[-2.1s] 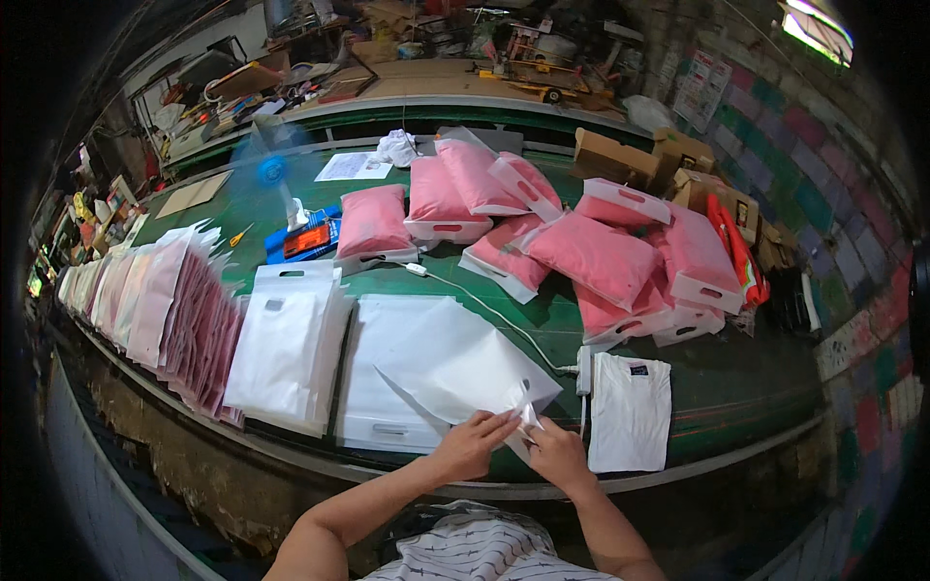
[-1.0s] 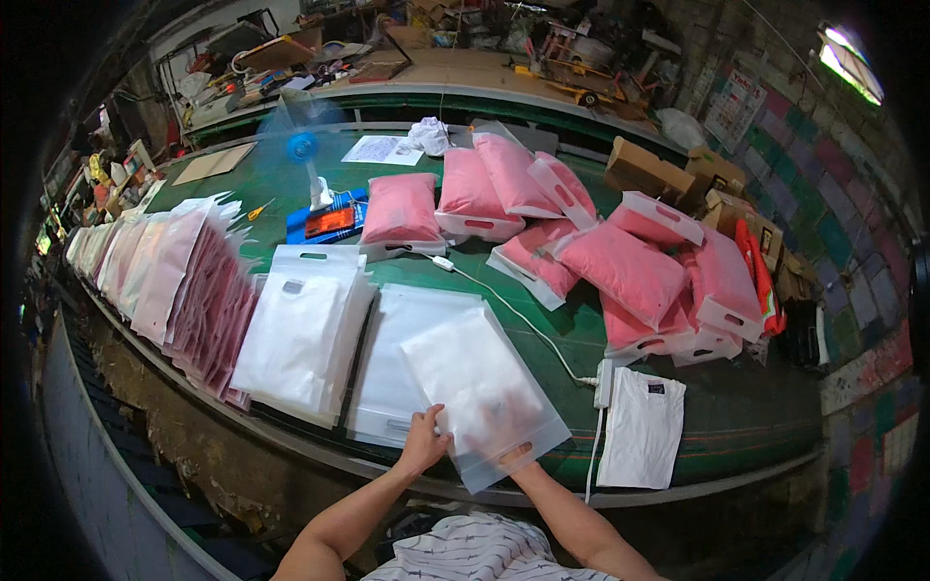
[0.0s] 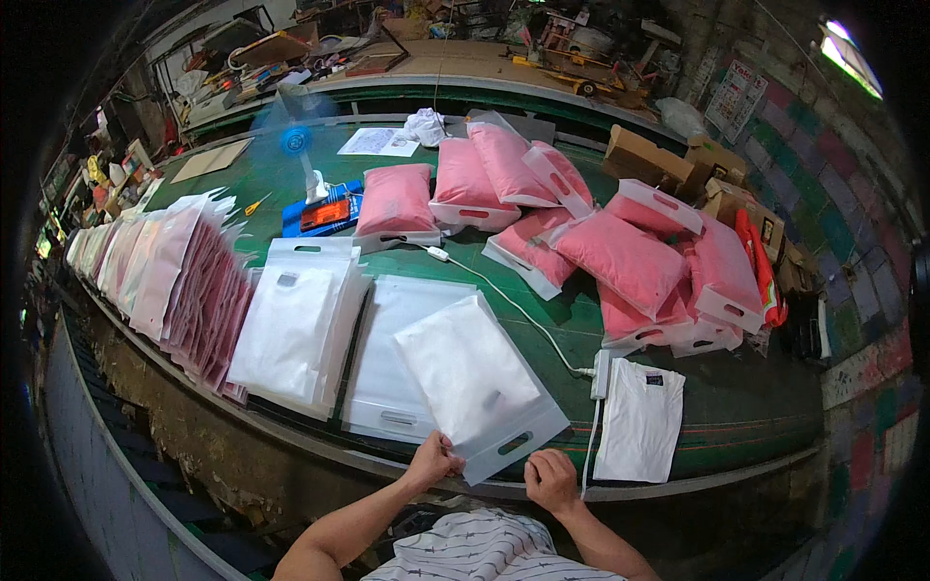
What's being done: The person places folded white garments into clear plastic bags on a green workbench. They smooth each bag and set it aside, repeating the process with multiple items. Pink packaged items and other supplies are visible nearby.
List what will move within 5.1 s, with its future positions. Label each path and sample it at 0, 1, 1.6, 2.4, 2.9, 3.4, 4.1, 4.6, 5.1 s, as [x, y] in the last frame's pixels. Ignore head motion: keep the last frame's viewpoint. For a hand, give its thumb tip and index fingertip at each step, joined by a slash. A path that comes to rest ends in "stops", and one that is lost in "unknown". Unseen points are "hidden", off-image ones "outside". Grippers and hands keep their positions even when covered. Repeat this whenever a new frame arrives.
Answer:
frosted plastic bag with handle: [478, 385] [474, 380] [471, 380] [416, 391] [490, 373] [496, 377] [493, 376] [365, 314] [289, 310]
folded white shirt with dark label: [468, 372] [466, 370] [464, 370] [445, 387] [487, 385] [491, 388] [490, 386] [364, 324] [288, 321]
left hand: [463, 460]/[449, 448] [458, 452]/[452, 439] [447, 452]/[441, 439] [411, 268]/[450, 230] [436, 383]/[433, 367] unknown
right hand: [527, 467]/[529, 459] [474, 467]/[466, 456] [540, 429]/[536, 422] [496, 364]/[470, 327] [532, 389]/[551, 370] [491, 388]/[509, 361] [523, 410]/[541, 388] [403, 382]/[416, 338] [372, 352]/[379, 334]

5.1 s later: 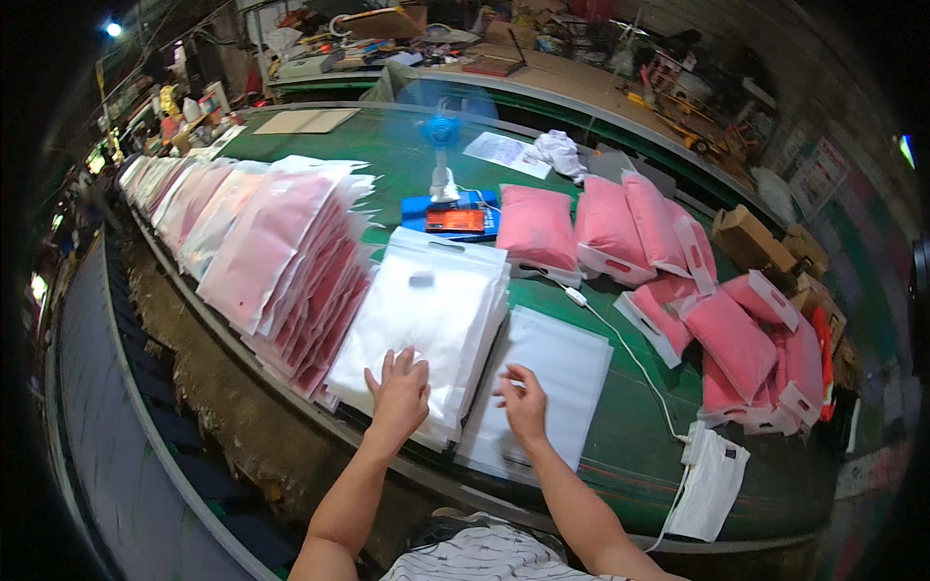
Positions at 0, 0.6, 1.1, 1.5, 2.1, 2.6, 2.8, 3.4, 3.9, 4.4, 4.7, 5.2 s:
frosted plastic bag with handle: [541, 392] [541, 398] [549, 396] [588, 411] stops
folded white shirt with dark label: [708, 484] [708, 484] [708, 484] [708, 484] [708, 484] [707, 487] [716, 488] [692, 500] [617, 435] [592, 443] [588, 440] [596, 422]
left hand: [423, 390]/[425, 366] [510, 449]/[514, 427] [510, 463]/[515, 434] [551, 476]/[560, 454] [663, 526]/[655, 524] [666, 523]/[660, 526] [682, 521]/[673, 507] [659, 490]/[659, 486] [556, 399]/[584, 409] [568, 482]/[567, 475] [557, 474]/[550, 451] [588, 467]/[587, 458]
right hand: [502, 388]/[510, 369] [573, 429]/[591, 429] [595, 426]/[601, 427] [636, 413]/[641, 406] [708, 515]/[718, 513] [707, 526]/[713, 524] [694, 542]/[688, 546] [729, 501]/[715, 478] [648, 472]/[644, 458] [638, 474]/[633, 465] [620, 480]/[618, 461] [589, 490]/[599, 471]

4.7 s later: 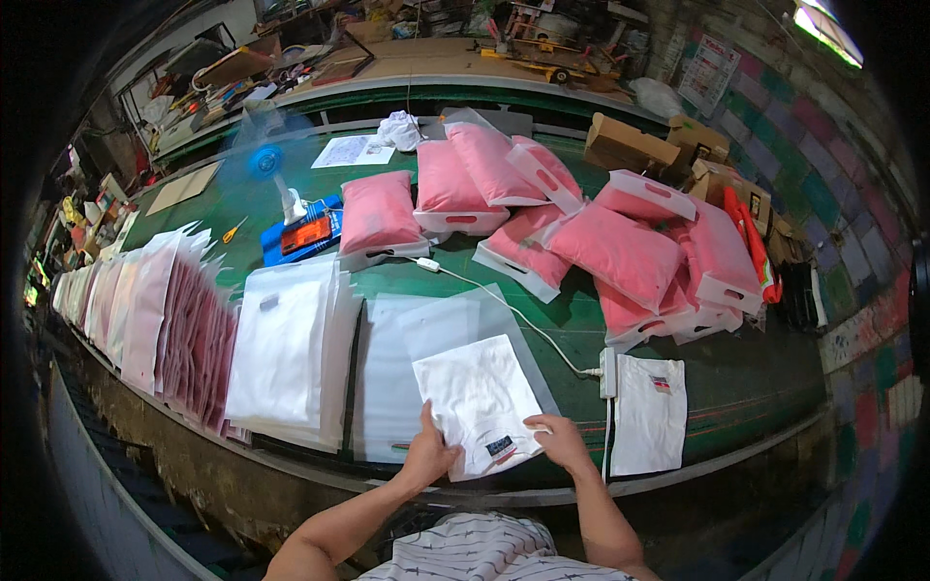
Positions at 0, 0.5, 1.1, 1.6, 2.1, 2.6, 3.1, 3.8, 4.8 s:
frosted plastic bag with handle: [474, 360] [474, 360] [503, 377] [520, 389] [535, 409] [509, 417] [494, 407] [495, 402] [488, 399]
folded white shirt with dark label: [477, 404] [473, 384] [550, 457] [543, 458] [512, 393] [489, 387] [482, 384] stops
left hand: [460, 446]/[447, 425] [486, 431]/[484, 422] [473, 445]/[480, 429] [467, 456]/[488, 432] [511, 462]/[534, 433] [503, 486]/[516, 461] [470, 450]/[448, 419] [487, 469]/[480, 461] [477, 461]/[470, 448]
right hand: [534, 434]/[524, 416] [497, 454]/[503, 432] [613, 484]/[604, 466] [599, 474]/[590, 458] [566, 452]/[565, 442] [498, 431]/[502, 413] [489, 435]/[504, 402] [493, 437]/[507, 401] [493, 473]/[487, 466]

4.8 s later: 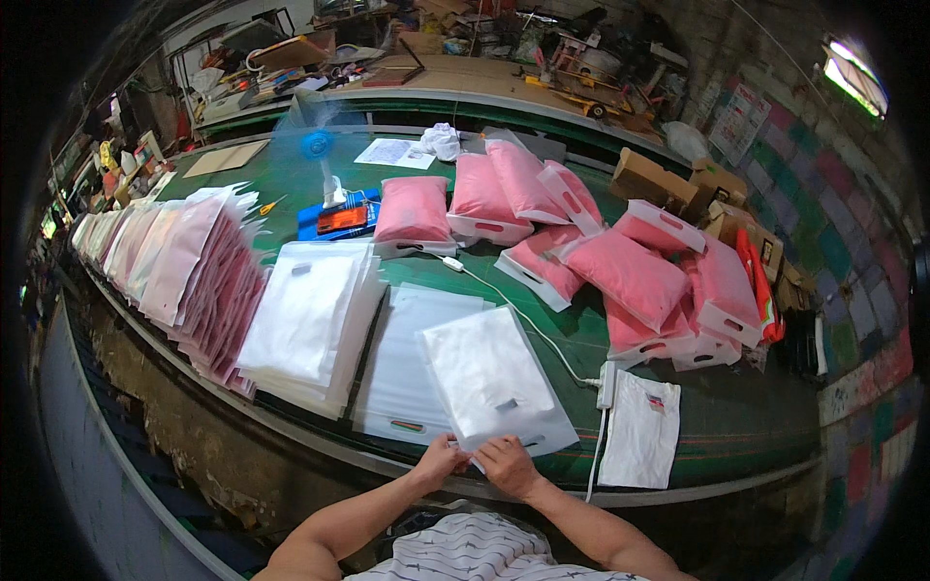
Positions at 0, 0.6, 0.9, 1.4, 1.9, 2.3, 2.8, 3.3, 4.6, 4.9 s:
frosted plastic bag with handle: [493, 385] [491, 389] [492, 384] [431, 378] [366, 313] [299, 307] stops
folded white shirt with dark label: [488, 373] [486, 376] [488, 373] [435, 392] [363, 326] [297, 320] stops
frosted plastic bag with handle: [405, 363] [405, 363] [405, 363] [405, 363] [405, 363] [405, 363] [405, 363] [459, 369] [490, 344] [490, 344]
folded white shirt with red tag: [639, 428] [639, 428] [639, 428] [639, 428] [639, 428] [639, 428] [639, 428] [639, 428] [637, 428] [613, 435]
left hand: [470, 453]/[465, 441] [460, 454]/[459, 438] [469, 415]/[476, 388] [383, 366]/[424, 367] [301, 359]/[295, 322] [296, 349]/[288, 325] [368, 383]/[368, 364] [439, 439]/[446, 424] [642, 494]/[637, 464] [606, 478]/[601, 454]
right hand: [484, 464]/[480, 456] [576, 434]/[572, 425] [549, 392]/[527, 367] [480, 357]/[481, 355] [418, 325]/[439, 282] [323, 344]/[344, 319] [463, 405]/[486, 399] [511, 402]/[518, 397] [644, 459]/[647, 448] [636, 458]/[634, 443]

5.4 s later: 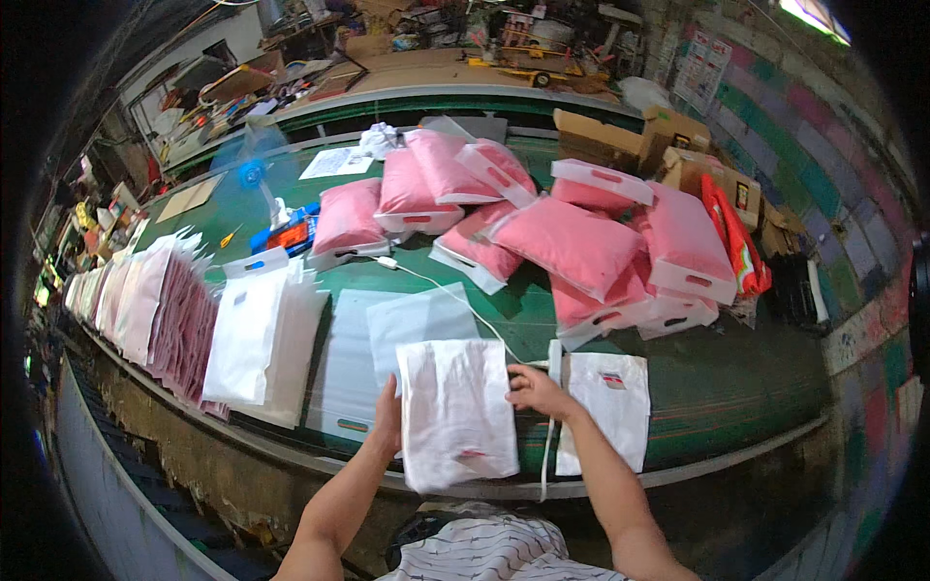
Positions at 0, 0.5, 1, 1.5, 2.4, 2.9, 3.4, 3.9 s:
frosted plastic bag with handle: [424, 328] [424, 328] [424, 328] [424, 328] [426, 356] [427, 357] [425, 362] [443, 371]
folded white shirt with red tag: [456, 413] [438, 417] [429, 417] [445, 407] [474, 394] [471, 470] [474, 420] [448, 363]
left hand: [398, 372]/[433, 375] [397, 449]/[395, 435] [389, 441]/[395, 439] [421, 448]/[417, 446] [427, 441]/[426, 433] [419, 437]/[422, 425] [415, 445]/[430, 425] [445, 467]/[463, 452]
right hand: [506, 401]/[505, 369] [472, 454]/[496, 439] [468, 452]/[473, 447] [497, 437]/[493, 434] [516, 453]/[514, 436] [538, 493]/[525, 475] [524, 460]/[524, 448] [456, 431]/[464, 416]

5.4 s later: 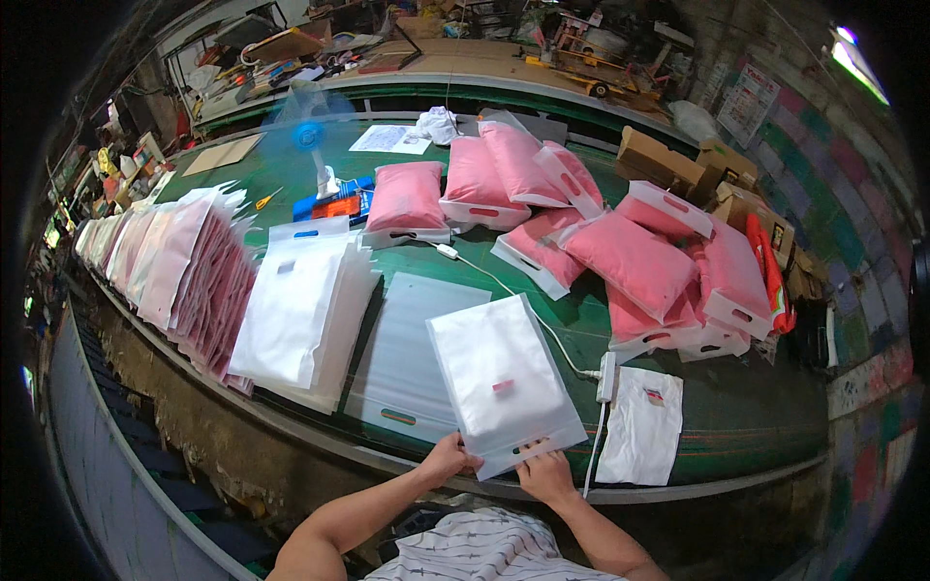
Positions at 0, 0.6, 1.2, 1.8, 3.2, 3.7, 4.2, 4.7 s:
frosted plastic bag with handle: [503, 383] [502, 384] [502, 380] [503, 382] [509, 386] [509, 380] [508, 382] [485, 369]
folded white shirt with red tag: [496, 370] [495, 369] [495, 368] [496, 368] [506, 400] [507, 394] [504, 394] [481, 381]
left hand: [484, 458]/[479, 448] [479, 449]/[475, 443] [472, 442]/[466, 429] [480, 439]/[481, 442] [497, 379]/[490, 350] [503, 374]/[495, 349] [468, 386]/[471, 368] [443, 395]/[452, 375]
right hand: [518, 465]/[523, 449] [494, 483]/[492, 457] [535, 443]/[531, 434] [593, 417]/[584, 399] [522, 377]/[536, 354] [513, 376]/[527, 352] [540, 395]/[557, 377] [524, 407]/[524, 385]

